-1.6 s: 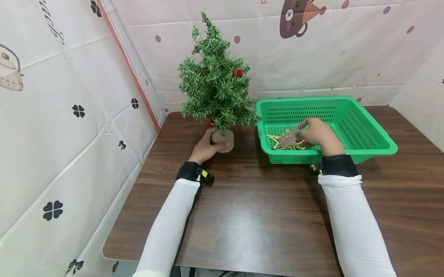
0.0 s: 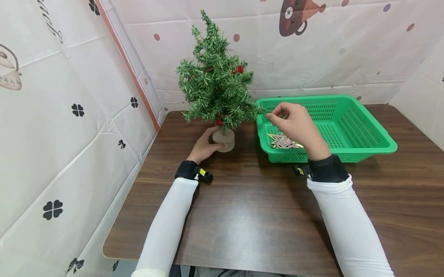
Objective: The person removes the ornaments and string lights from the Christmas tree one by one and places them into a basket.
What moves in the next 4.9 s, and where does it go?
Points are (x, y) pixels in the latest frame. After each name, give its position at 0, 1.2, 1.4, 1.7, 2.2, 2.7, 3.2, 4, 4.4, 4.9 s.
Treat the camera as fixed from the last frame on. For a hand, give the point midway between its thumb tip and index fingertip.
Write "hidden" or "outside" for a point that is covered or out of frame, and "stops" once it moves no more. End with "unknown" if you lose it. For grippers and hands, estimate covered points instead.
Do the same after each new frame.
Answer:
red string lights with clear battery box: (239, 69) (238, 68) (239, 68) (239, 68) (239, 68) (238, 68) (208, 82) stops
right hand: (271, 117) (271, 118) (271, 119) (272, 118) (270, 119) (269, 120) (263, 123) (247, 133) (244, 135) (244, 136)

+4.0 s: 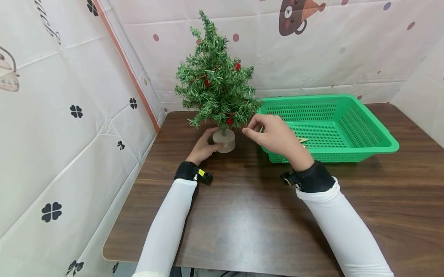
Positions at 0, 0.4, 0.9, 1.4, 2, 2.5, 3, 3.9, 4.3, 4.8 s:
right hand: (247, 133) (244, 135) (244, 137) (239, 139) (232, 140) (234, 144) stops

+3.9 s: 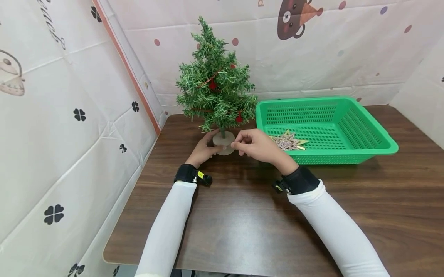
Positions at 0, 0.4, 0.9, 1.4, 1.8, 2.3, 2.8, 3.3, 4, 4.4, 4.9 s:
red string lights with clear battery box: (212, 85) (212, 85) (214, 86) (215, 86) (216, 86) (216, 86) (183, 120) (183, 120) (183, 124) stops

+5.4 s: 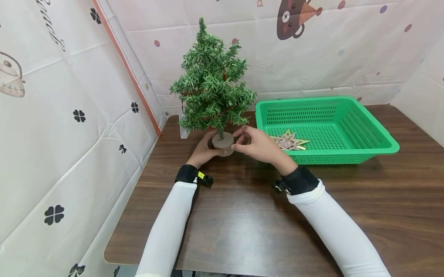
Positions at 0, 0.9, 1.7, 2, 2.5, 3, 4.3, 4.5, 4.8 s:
red string lights with clear battery box: (184, 129) (186, 131) (189, 133) (189, 134) (192, 134) (195, 136) (204, 139) (207, 139) (208, 139)

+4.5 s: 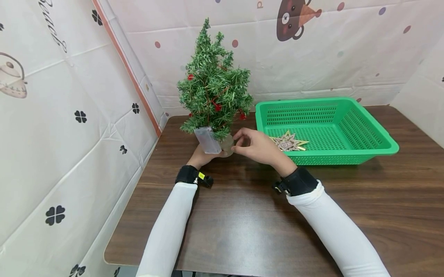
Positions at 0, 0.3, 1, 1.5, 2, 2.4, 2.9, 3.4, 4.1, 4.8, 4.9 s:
red string lights with clear battery box: (207, 140) (209, 140) (211, 140) (221, 140) (224, 140) (224, 140) (225, 139) (226, 139) (226, 131) (252, 118) (259, 113)
right hand: (233, 145) (234, 145) (233, 146) (232, 149) (231, 150) (231, 149) (232, 148) (233, 147) (232, 141) (258, 114) (264, 109)

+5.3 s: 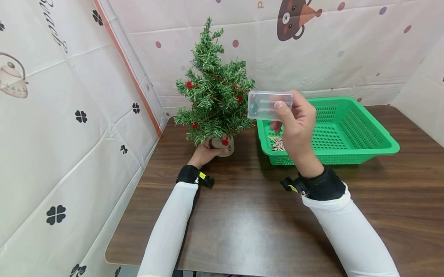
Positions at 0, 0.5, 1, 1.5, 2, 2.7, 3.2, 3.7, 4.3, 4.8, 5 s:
red string lights with clear battery box: (270, 105) (265, 106) (258, 112) (263, 109) (264, 111) (290, 97) (308, 89) (306, 89) (310, 88) (315, 87) (315, 88)
right hand: (276, 101) (273, 101) (264, 106) (271, 104) (271, 105) (299, 92) (317, 82) (315, 81) (319, 80) (324, 79) (324, 80)

